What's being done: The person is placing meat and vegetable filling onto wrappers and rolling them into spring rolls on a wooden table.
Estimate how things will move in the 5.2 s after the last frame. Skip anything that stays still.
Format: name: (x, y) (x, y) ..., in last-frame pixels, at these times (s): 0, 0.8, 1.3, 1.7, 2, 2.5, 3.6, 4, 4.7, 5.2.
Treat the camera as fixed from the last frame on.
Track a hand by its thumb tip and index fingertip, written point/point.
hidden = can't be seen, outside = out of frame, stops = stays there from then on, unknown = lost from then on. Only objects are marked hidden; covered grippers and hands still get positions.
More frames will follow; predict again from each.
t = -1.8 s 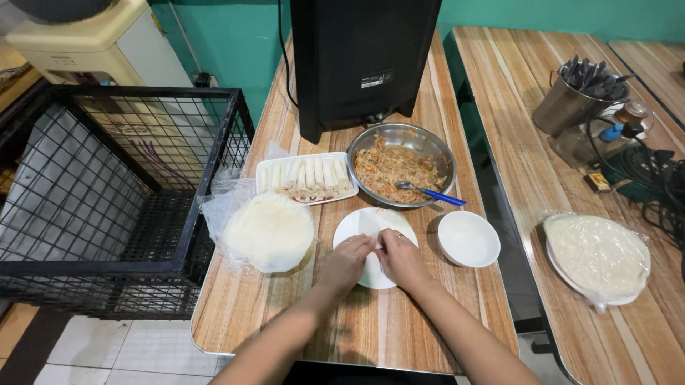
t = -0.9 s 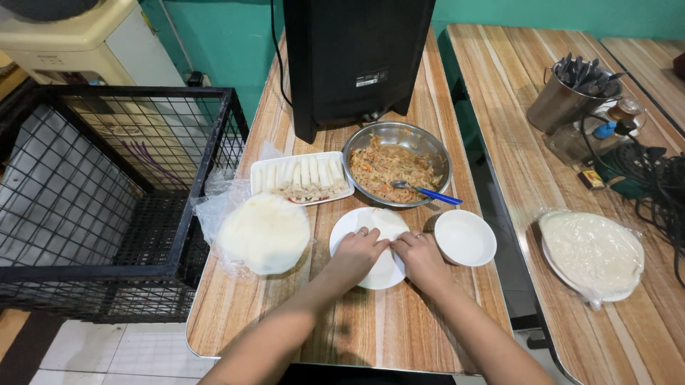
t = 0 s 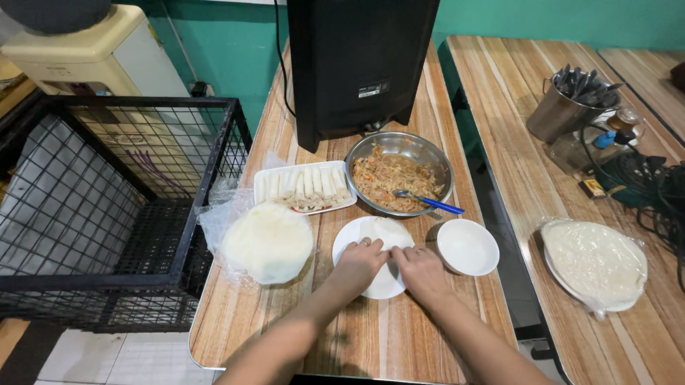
rolled spring roll: (387, 246) (380, 250) (374, 246) (374, 241) (371, 242) (371, 233) (369, 228) (374, 249) (374, 266) (375, 268)
left hand: (383, 254)/(384, 255) (367, 263)/(371, 262) (363, 250)/(368, 242) (362, 244)/(369, 237) (364, 250)/(365, 248) (362, 232)/(368, 232) (363, 238)/(366, 222) (349, 241)/(356, 215) (379, 283)/(387, 261) (385, 288)/(386, 266)
right hand: (402, 255)/(394, 251) (390, 266)/(389, 253) (384, 251)/(383, 248) (382, 243)/(379, 240) (379, 250)/(377, 248) (383, 237)/(377, 237) (375, 237)/(373, 229) (384, 255)/(380, 249) (437, 246)/(440, 239) (432, 245)/(443, 234)

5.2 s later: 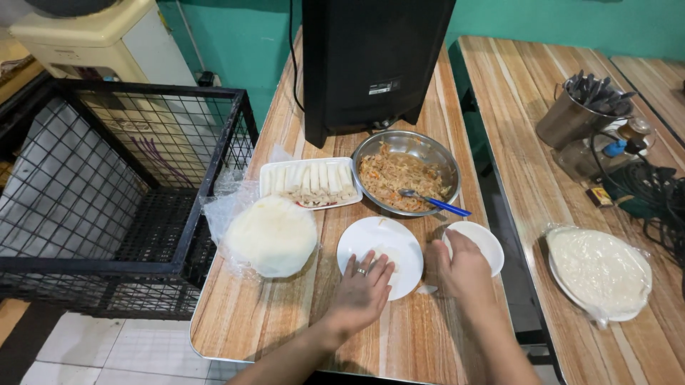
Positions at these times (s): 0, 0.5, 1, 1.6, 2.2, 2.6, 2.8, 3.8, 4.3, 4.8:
rolled spring roll: (380, 265) (378, 267) (390, 266) (392, 263) (392, 255) (394, 249) (394, 249) (396, 250) (289, 171) (289, 168)
left hand: (390, 286)/(391, 264) (392, 285)/(392, 263) (392, 285)/(391, 260) (392, 278)/(396, 251) (379, 254)/(392, 247) (383, 243)/(391, 245) (384, 245)/(394, 243) (382, 250)/(396, 243) (292, 174)/(288, 152) (293, 174)/(286, 167)
right hand: (439, 245)/(450, 234) (380, 264)/(384, 242) (388, 281)/(400, 253) (399, 265)/(400, 261) (396, 261)/(394, 258) (400, 255)/(398, 251) (400, 256)/(397, 251) (417, 271)/(415, 253) (416, 273)/(412, 256) (413, 270)/(410, 255)

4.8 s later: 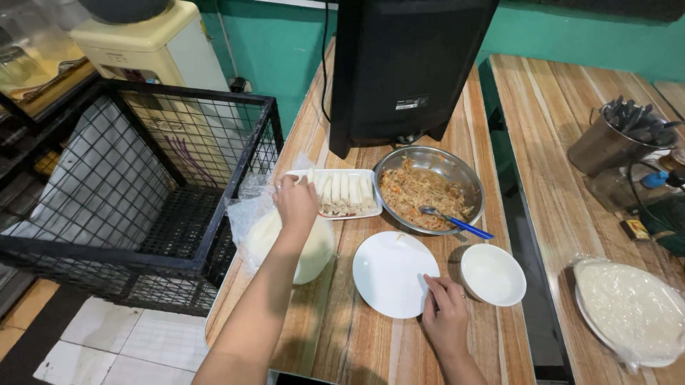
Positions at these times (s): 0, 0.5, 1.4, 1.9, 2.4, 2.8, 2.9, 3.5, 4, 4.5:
thin round spring roll wrapper: hidden (290, 238) (280, 228) (285, 232) (349, 215) (382, 217) (379, 219) (335, 245) (301, 229) (330, 217)
stack of round white wrappers: (289, 246) (289, 246) (276, 238) (275, 242) (287, 240) (303, 256) stops
left hand: (312, 186)/(307, 178) (259, 221)/(237, 200) (277, 255)/(290, 263) (260, 246)/(261, 249) (259, 245)/(254, 239) (288, 264)/(268, 241) (289, 262)/(257, 225) (302, 238)/(309, 232) (308, 241)/(295, 211) (314, 230)/(308, 192)
right hand: (429, 294)/(426, 277) (291, 286)/(289, 246) (280, 260)/(287, 245) (308, 222)/(304, 225) (375, 192)/(372, 185) (379, 183)/(377, 181) (376, 187)/(372, 187) (349, 213)/(347, 202) (304, 247)/(307, 241) (342, 193)/(343, 193)

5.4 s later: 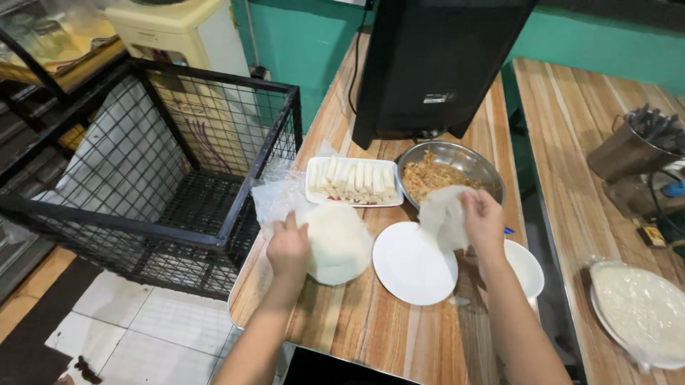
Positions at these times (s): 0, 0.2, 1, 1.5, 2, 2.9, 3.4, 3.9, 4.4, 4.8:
thin round spring roll wrapper: (445, 218) (443, 227) (418, 261) (422, 261) stops
blue-handled metal spoon: (504, 229) (504, 229) (485, 220) (476, 215) (456, 199) (447, 207) (452, 213) (464, 207) (478, 216) (446, 273)
left hand: (306, 221)/(293, 213) (345, 242)/(319, 209) (391, 254)/(391, 220) (394, 254)/(386, 229) (389, 253)/(387, 237) (393, 245)/(391, 230) (413, 213)/(417, 205) (422, 205)/(431, 185) (402, 215)/(407, 192) (394, 250)/(393, 230)
right hand: (461, 192)/(462, 203) (450, 199)/(448, 206) (445, 261)/(458, 269) (473, 222)/(488, 215) (460, 215)/(455, 199) (461, 212)/(450, 208) (459, 211)/(450, 210) (475, 201)/(463, 202) (491, 216)/(477, 212) (460, 279)/(449, 273)

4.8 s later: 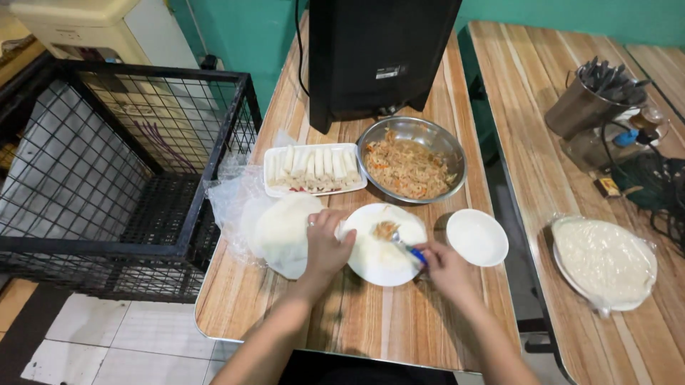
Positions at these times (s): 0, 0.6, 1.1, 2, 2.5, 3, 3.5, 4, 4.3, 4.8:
blue-handled metal spoon: (410, 249) (418, 262) (428, 250) (435, 198) stops
portion of meat and vegetable filling: (384, 230) (386, 249) (386, 252) (388, 250) (386, 250) (383, 249) (384, 251) (383, 253) (381, 253) (387, 253)
left hand: (357, 233)/(353, 214) (374, 253)/(374, 255) (377, 257)/(378, 233) (374, 259)/(380, 236) (378, 258)/(377, 246) (374, 254)/(375, 249) (375, 255)/(377, 251) (373, 255)/(375, 246) (370, 254)/(372, 246) (376, 258)/(374, 256)
right hand: (425, 253)/(414, 248) (437, 271)/(425, 264) (446, 258)/(434, 251) (406, 237)/(408, 226) (394, 258)/(397, 250) (387, 257)/(389, 247) (384, 260)/(384, 248) (395, 258)/(392, 251) (386, 260)/(386, 255) (400, 262)/(402, 261)

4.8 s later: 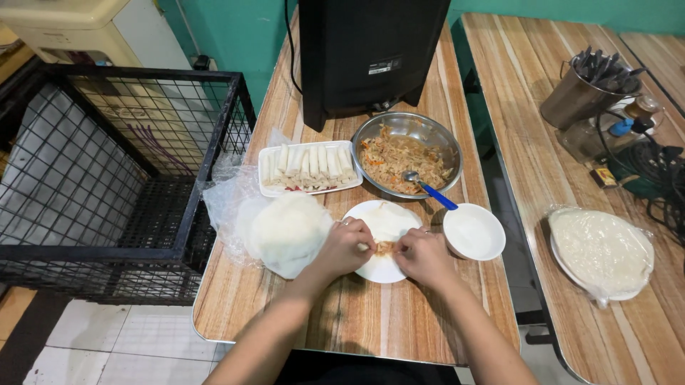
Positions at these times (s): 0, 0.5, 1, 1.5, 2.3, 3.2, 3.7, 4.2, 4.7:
left hand: (372, 253)/(370, 251) (376, 254)/(375, 249) (375, 255)/(379, 249) (377, 253)/(377, 247) (368, 252)/(379, 238) (373, 255)/(384, 246) (372, 257)/(379, 243) (370, 257)/(378, 237) (366, 252)/(376, 236)
right hand: (397, 256)/(399, 255) (389, 249)/(390, 247) (382, 259)/(382, 247) (388, 255)/(387, 246) (403, 250)/(400, 246) (394, 256)/(390, 248) (403, 257)/(394, 244) (407, 254)/(390, 239) (415, 256)/(399, 239)

